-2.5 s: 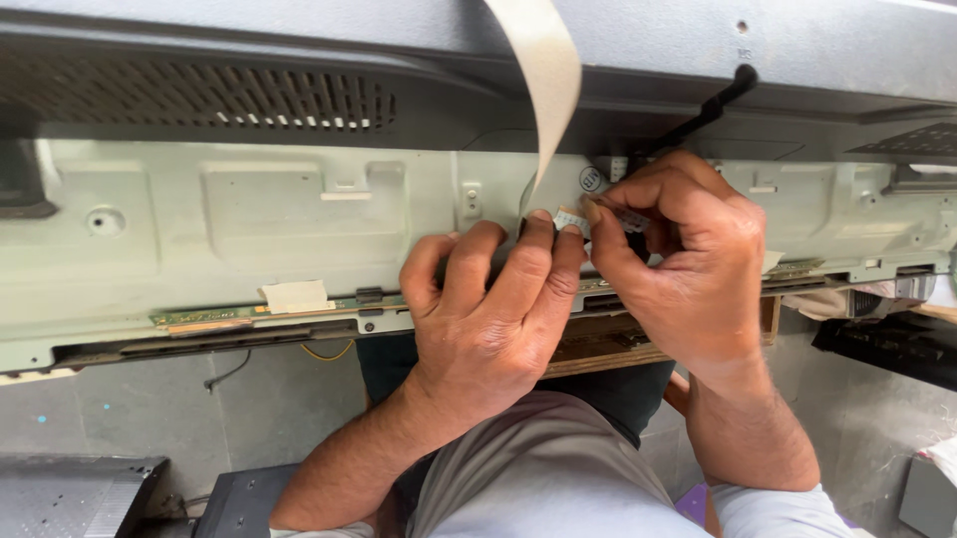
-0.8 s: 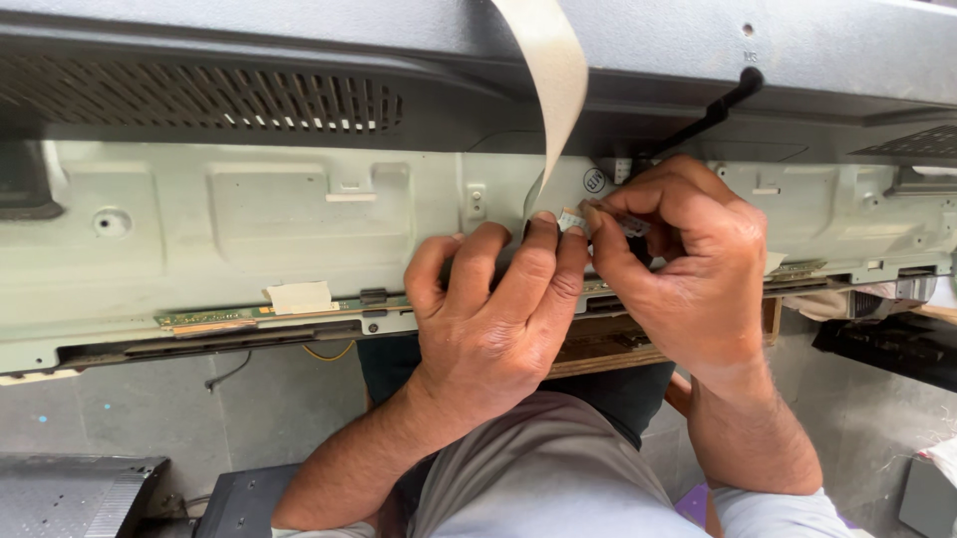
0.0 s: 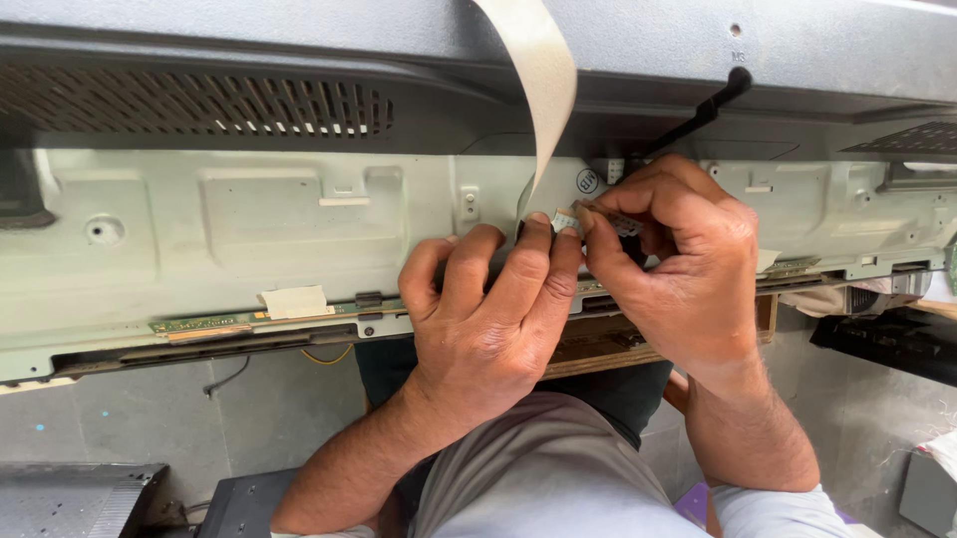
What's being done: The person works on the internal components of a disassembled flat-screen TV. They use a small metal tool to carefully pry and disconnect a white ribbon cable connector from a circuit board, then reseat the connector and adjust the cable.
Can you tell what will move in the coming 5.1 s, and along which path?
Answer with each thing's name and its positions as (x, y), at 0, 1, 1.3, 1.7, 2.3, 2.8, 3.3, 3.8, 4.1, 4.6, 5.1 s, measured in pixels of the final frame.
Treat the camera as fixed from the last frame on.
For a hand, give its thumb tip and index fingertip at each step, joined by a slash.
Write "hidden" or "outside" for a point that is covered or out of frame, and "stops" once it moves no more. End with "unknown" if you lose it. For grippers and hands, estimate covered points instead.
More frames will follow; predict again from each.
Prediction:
small metal razor blade: (622, 224) (691, 219) (700, 213) (732, 208) (660, 214) (627, 227) (631, 229) (624, 218) (632, 227) stops
right hand: (591, 213)/(601, 208) (698, 238)/(695, 222) (733, 262)/(715, 210) (719, 222)/(735, 202) (648, 214)/(661, 204) (603, 220)/(608, 211) (600, 217)/(611, 214) (594, 214)/(605, 206) (599, 216)/(604, 210) (595, 213)/(602, 205) (594, 210)/(601, 202)

